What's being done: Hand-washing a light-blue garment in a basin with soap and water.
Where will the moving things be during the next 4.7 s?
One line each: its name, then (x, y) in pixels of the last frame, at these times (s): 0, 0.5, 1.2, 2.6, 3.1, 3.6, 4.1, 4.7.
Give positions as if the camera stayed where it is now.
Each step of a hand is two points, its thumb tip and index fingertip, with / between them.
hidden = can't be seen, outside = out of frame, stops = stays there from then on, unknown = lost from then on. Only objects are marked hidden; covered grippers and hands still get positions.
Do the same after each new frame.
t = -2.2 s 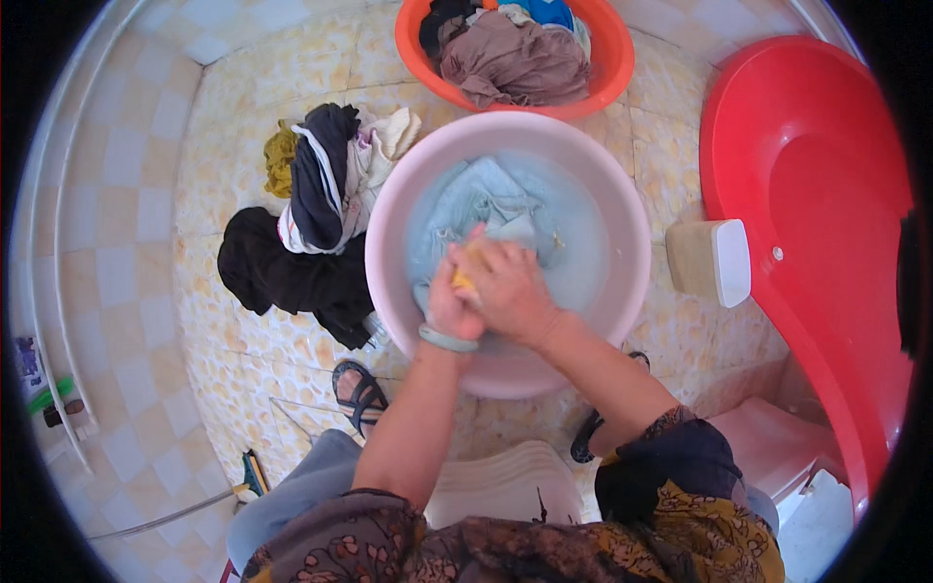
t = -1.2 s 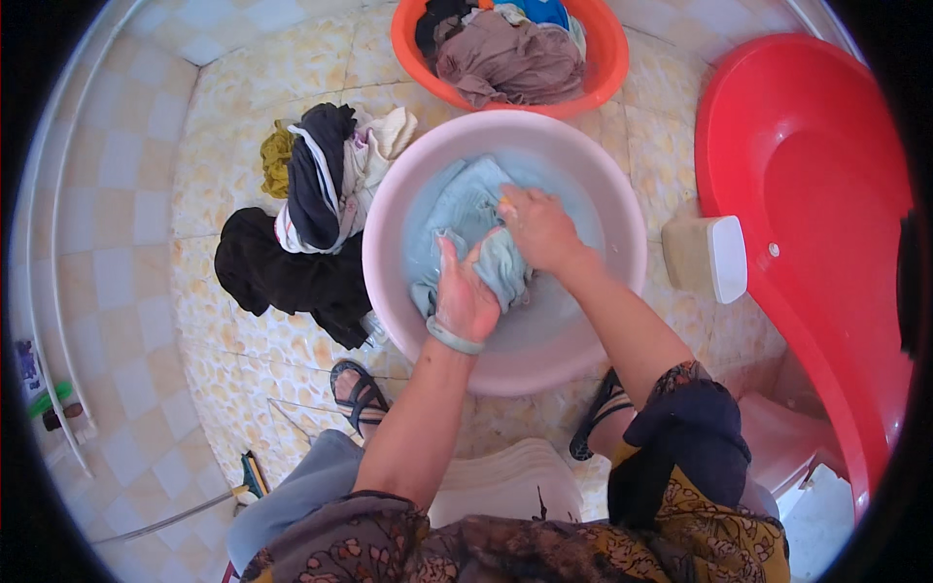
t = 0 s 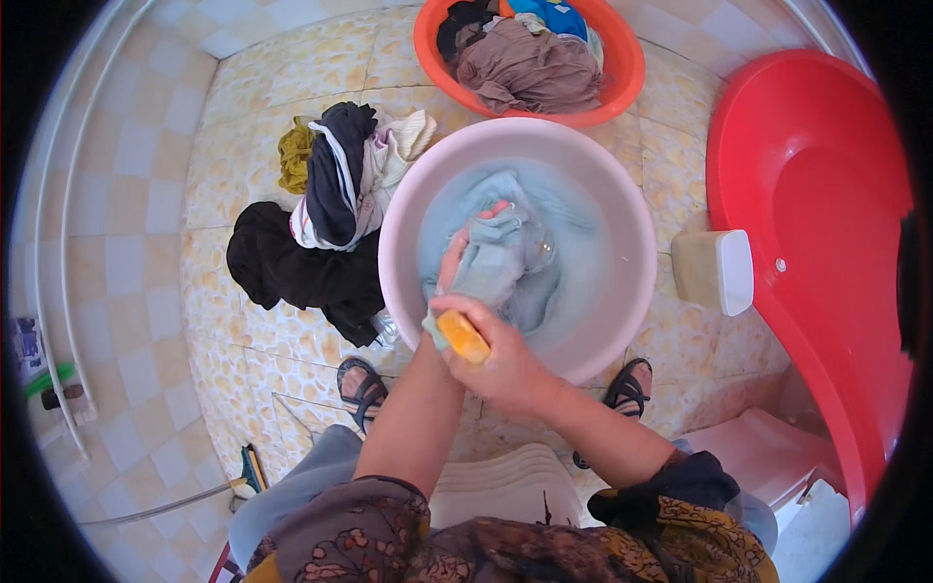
light-blue garment: (493, 255) (493, 297) (501, 295) (480, 222) (486, 221) (478, 221) (489, 249) (473, 231)
yellow soap bar: (464, 337) hidden hidden (479, 253) (489, 268) (493, 260) (539, 256) (499, 239)
left hand: (487, 225)/(508, 209) (468, 226)/(493, 191) (444, 239)/(501, 216) (473, 247)/(499, 238) (478, 239)/(507, 234) (483, 239)/(510, 226) (488, 234)/(520, 230) (471, 230)/(508, 217)
right hand: (446, 364)/(435, 309) (453, 249)/(454, 224) (462, 226)/(465, 200) (484, 272)/(480, 236) (488, 294)/(475, 259) (492, 265)/(485, 232) (524, 245)/(517, 232) (494, 269)/(486, 230)

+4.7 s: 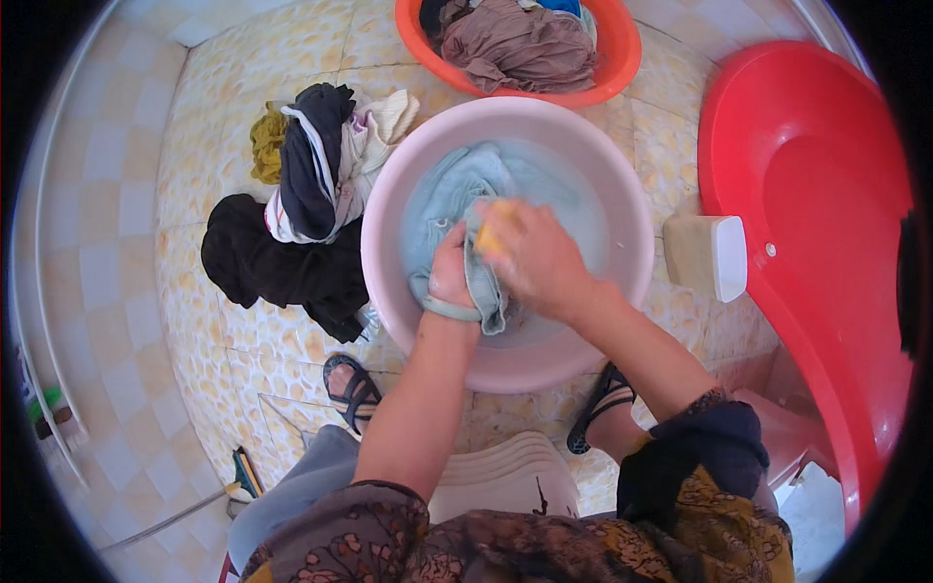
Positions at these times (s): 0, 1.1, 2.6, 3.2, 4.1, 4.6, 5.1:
light-blue garment: (466, 219) (488, 242) (466, 212) (479, 220) (486, 218) (496, 226) (510, 216)
yellow soap bar: (496, 229) (553, 226) (506, 237) (640, 219) (654, 237) (667, 255) (667, 255)
left hand: (464, 218)/(503, 204) (435, 211)/(498, 203) (444, 213)/(472, 195) (438, 184)/(458, 171) (455, 197)/(481, 187) (475, 181)/(507, 177) (503, 241)/(500, 225)
right hand: (491, 260)/(482, 219) (546, 190)/(533, 188) (519, 202)/(503, 197) (632, 201)/(610, 182) (650, 249)/(660, 233) (521, 196)/(516, 175) (591, 159)/(569, 161)

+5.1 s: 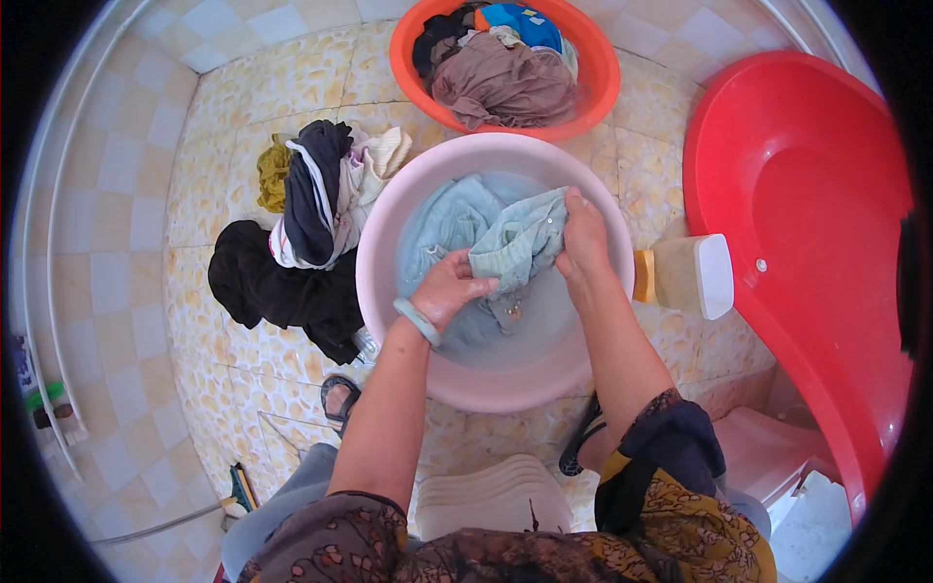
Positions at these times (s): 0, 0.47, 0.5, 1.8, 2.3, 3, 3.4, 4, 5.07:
light-blue garment: (496, 245) (498, 248) (497, 248) (470, 229) (475, 245) (476, 244) (460, 243) (448, 224) (456, 230)
left hand: (489, 268)/(488, 254) (451, 213)/(462, 205) (449, 214)/(462, 206) (463, 244)/(485, 248) (482, 242)/(504, 243) (478, 238)/(493, 246) (473, 237)/(495, 250) (458, 250)/(463, 256) (461, 249)/(480, 249)
right hand: (572, 188)/(552, 190) (581, 192)/(555, 204) (579, 193)/(552, 206) (472, 249)/(483, 262) (521, 206)/(517, 221) (531, 227)/(516, 245) (480, 243)/(489, 260) (460, 260)/(467, 277) (469, 251)/(473, 252)

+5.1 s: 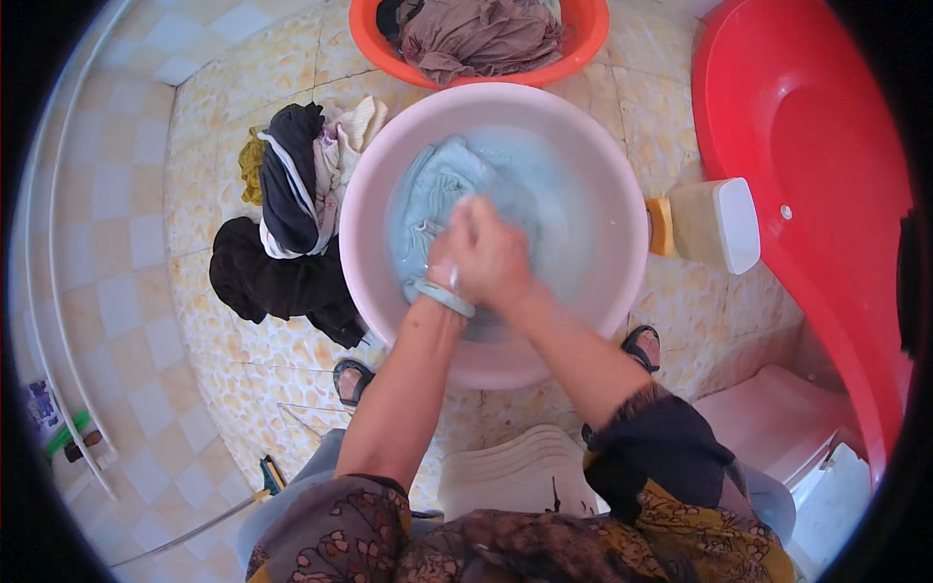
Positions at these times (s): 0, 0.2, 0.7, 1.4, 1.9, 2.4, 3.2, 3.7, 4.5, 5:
light-blue garment: (445, 197) (448, 189) (454, 194) (476, 208) (473, 215) (462, 192) (468, 214) (460, 198) (466, 212) (446, 193)
left hand: (454, 215)/(474, 213) (489, 221)/(493, 218) (450, 216)/(467, 219) (465, 206)/(494, 202) (460, 203)/(476, 203) (466, 214)/(487, 217) (497, 185)/(505, 183) (497, 209)/(493, 205) (515, 225)/(520, 220) (477, 205)/(489, 207)
right hand: (460, 218)/(466, 218) (470, 214)/(472, 212) (458, 225)/(452, 218) (541, 156)/(522, 164) (508, 180)/(499, 190) (466, 219)/(470, 213) (551, 179)/(549, 187) (556, 191)/(544, 191) (493, 185)/(496, 188) (484, 207)/(486, 208)

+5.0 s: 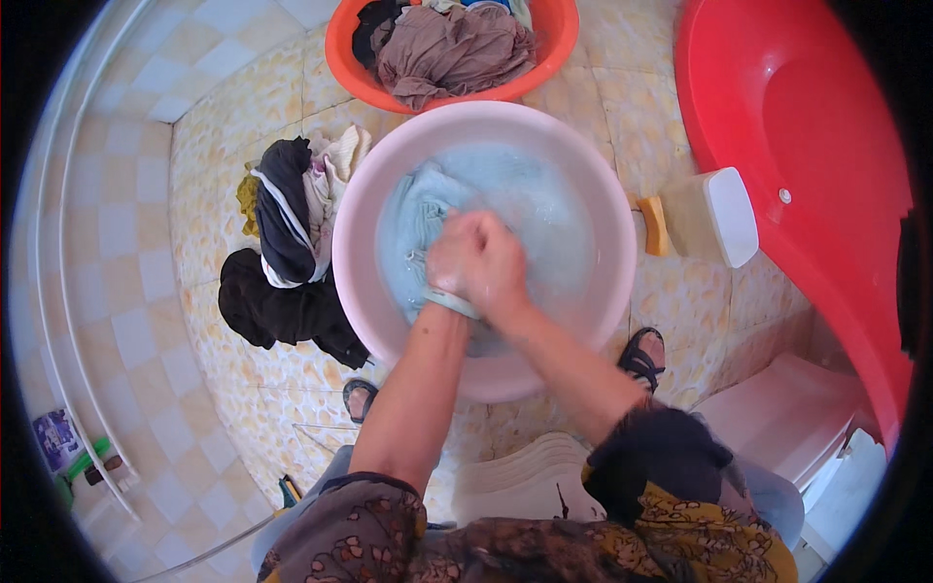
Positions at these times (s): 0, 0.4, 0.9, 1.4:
light-blue garment: (433, 211) (432, 210) (447, 210) (453, 219)
left hand: (467, 219)/(480, 220) (453, 224)/(462, 223) (464, 223)/(473, 229) (475, 215)/(490, 216)
right hand: (469, 223)/(473, 223) (463, 237)/(463, 234) (470, 225)/(467, 219) (483, 208)/(481, 204)

